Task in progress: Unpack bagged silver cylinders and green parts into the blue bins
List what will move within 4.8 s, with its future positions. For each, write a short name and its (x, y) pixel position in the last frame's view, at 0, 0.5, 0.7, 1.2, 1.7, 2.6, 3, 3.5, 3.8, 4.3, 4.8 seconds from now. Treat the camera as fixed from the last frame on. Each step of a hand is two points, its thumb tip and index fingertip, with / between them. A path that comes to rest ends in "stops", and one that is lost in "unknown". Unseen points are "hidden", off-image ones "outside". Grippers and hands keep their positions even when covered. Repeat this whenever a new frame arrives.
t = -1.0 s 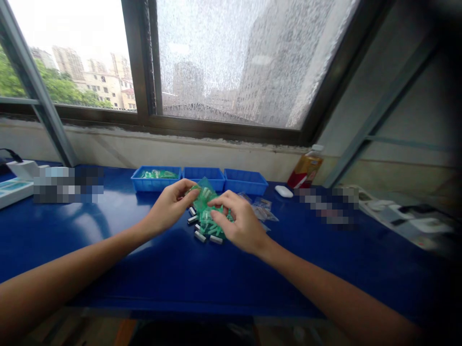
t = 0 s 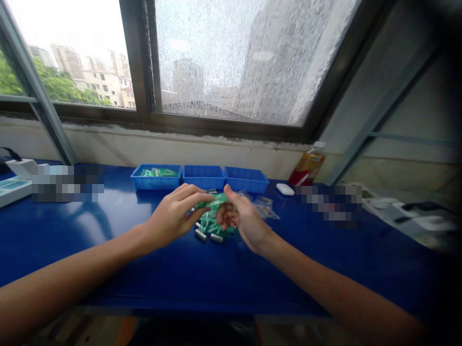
small bag of green parts: (215, 203) (208, 202) (183, 171) (166, 174) (162, 173) (162, 173) hidden hidden hidden hidden hidden
small bag of green parts: hidden hidden hidden (211, 208) (213, 206) (206, 191) (214, 195) (207, 189) (212, 193) (206, 205) (217, 196)
left hand: (206, 208)/(213, 202) (203, 189)/(201, 205) (177, 168)/(175, 173) (170, 174)/(169, 170) (208, 211)/(208, 199) (194, 192)/(196, 191) (207, 200)/(213, 204) (195, 189)/(200, 189) (208, 207)/(212, 208) (204, 197)/(204, 203) (201, 206)/(214, 204)
right hand: (221, 191)/(214, 213) (216, 213)/(203, 197) (212, 212)/(210, 206) (223, 201)/(227, 206) (222, 200)/(225, 202) (215, 198)/(212, 203) (219, 198)/(208, 191) (215, 197)/(208, 199) (215, 197)/(212, 207) (217, 215)/(208, 207) (221, 187)/(211, 211)

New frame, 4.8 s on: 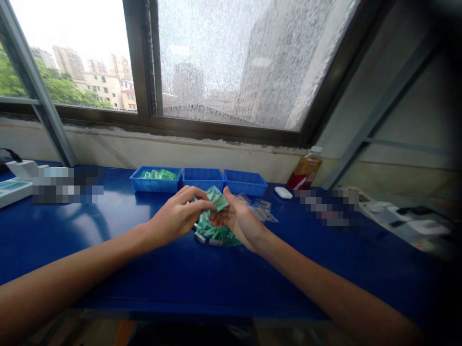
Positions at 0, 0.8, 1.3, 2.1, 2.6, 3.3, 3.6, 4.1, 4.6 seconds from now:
small bag of green parts: (217, 199) (200, 191) (221, 198) (212, 221) (210, 226) (207, 198) (196, 206) (204, 205) hidden
left hand: (201, 208)/(214, 207) (193, 189)/(195, 187) (209, 213)/(213, 213) (211, 201)/(208, 228) (211, 214)/(206, 224) (196, 198)/(203, 195) (193, 203)/(209, 204) (202, 193)/(202, 211) unknown
right hand: (221, 190)/(211, 214) (206, 215)/(199, 205) (214, 201)/(219, 201) (212, 224)/(212, 224) (212, 229)/(210, 228) (205, 212)/(204, 226) (217, 193)/(203, 208) (222, 212)/(214, 209) (214, 210)/(212, 201)

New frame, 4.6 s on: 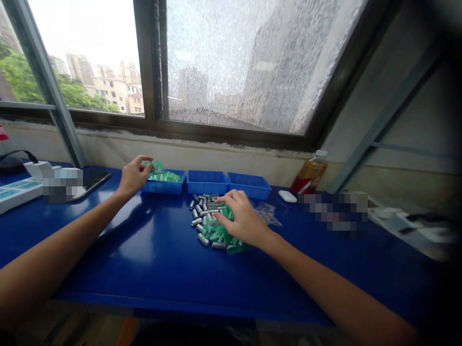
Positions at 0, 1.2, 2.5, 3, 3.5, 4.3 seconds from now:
small bag of green parts: (225, 213) (210, 199) (210, 202) (211, 221) (212, 215) (207, 199)
right hand: (218, 212)/(216, 203) (223, 206)/(216, 206) (225, 208)/(224, 201) (215, 227)/(211, 218) (221, 219)/(223, 226) (219, 214)/(204, 203)

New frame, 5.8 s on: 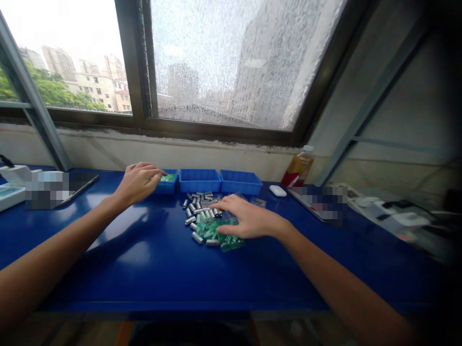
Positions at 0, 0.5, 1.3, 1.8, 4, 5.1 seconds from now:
small bag of green parts: (209, 229) (209, 224) (203, 195) (212, 196) (206, 201) (202, 200)
left hand: (162, 175)/(167, 178) (196, 219)/(191, 230) (202, 202)/(203, 202) (198, 216)/(208, 212) unknown
right hand: (219, 231)/(210, 209) (201, 231)/(196, 213) (197, 216)/(198, 212) (211, 199)/(205, 205) (211, 200)/(220, 213) (216, 201)/(203, 193)

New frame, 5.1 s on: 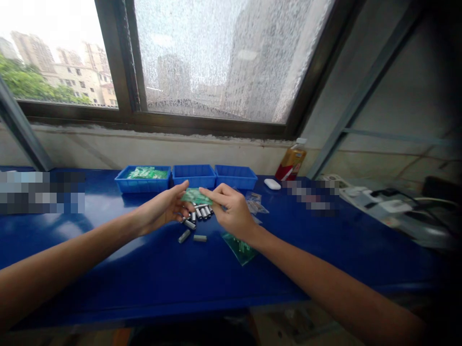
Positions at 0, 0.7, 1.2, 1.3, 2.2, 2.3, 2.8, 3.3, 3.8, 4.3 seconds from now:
small bag of green parts: (195, 197) (195, 194) (147, 162) (154, 170) (152, 171) hidden hidden hidden hidden hidden
small bag of green parts: (240, 247) (240, 247) (240, 247) (240, 247) (222, 234) (219, 236) (213, 207) (193, 178) (195, 199) (189, 196)
left hand: (190, 185)/(198, 203) (189, 191)/(198, 203) (149, 163)/(146, 152) (151, 166)/(151, 161) (169, 181)/(165, 181) (171, 181)/(168, 181) (170, 183)/(169, 170) (178, 173)/(195, 194) (190, 208)/(195, 210) (184, 187)/(186, 200)
right hand: (211, 197)/(197, 190) (207, 199)/(197, 192) (198, 216)/(189, 206) (197, 216)/(190, 207) (218, 237)/(211, 219) (215, 231)/(210, 220) (217, 193)/(220, 193) (210, 182)/(205, 184) (199, 194)/(199, 207) (199, 210)/(185, 194)

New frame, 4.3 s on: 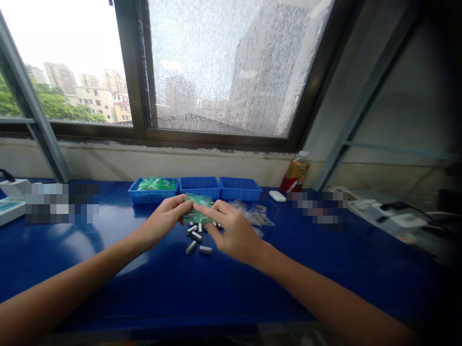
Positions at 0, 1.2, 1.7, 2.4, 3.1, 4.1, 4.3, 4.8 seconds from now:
small bag of green parts: (199, 209) (155, 175) (168, 184) (159, 184) (159, 184) hidden hidden hidden
pile of silver cylinders: (198, 234) (198, 234) (198, 234) (206, 223) (205, 223) (196, 229) (192, 230) (192, 228)
left hand: (193, 199)/(194, 212) (157, 176)/(151, 168) (171, 186)/(170, 178) (216, 215)/(216, 202) (211, 232)/(216, 211) (212, 241)/(219, 223) (212, 239)/(216, 218) (214, 229)/(214, 216)
right hand: (206, 221)/(194, 206) (198, 229)/(191, 225) (225, 208)/(221, 205) (224, 212)/(223, 199) (223, 225)/(221, 213) (223, 225)/(215, 215) (224, 220)/(219, 216) (223, 212)/(221, 211)

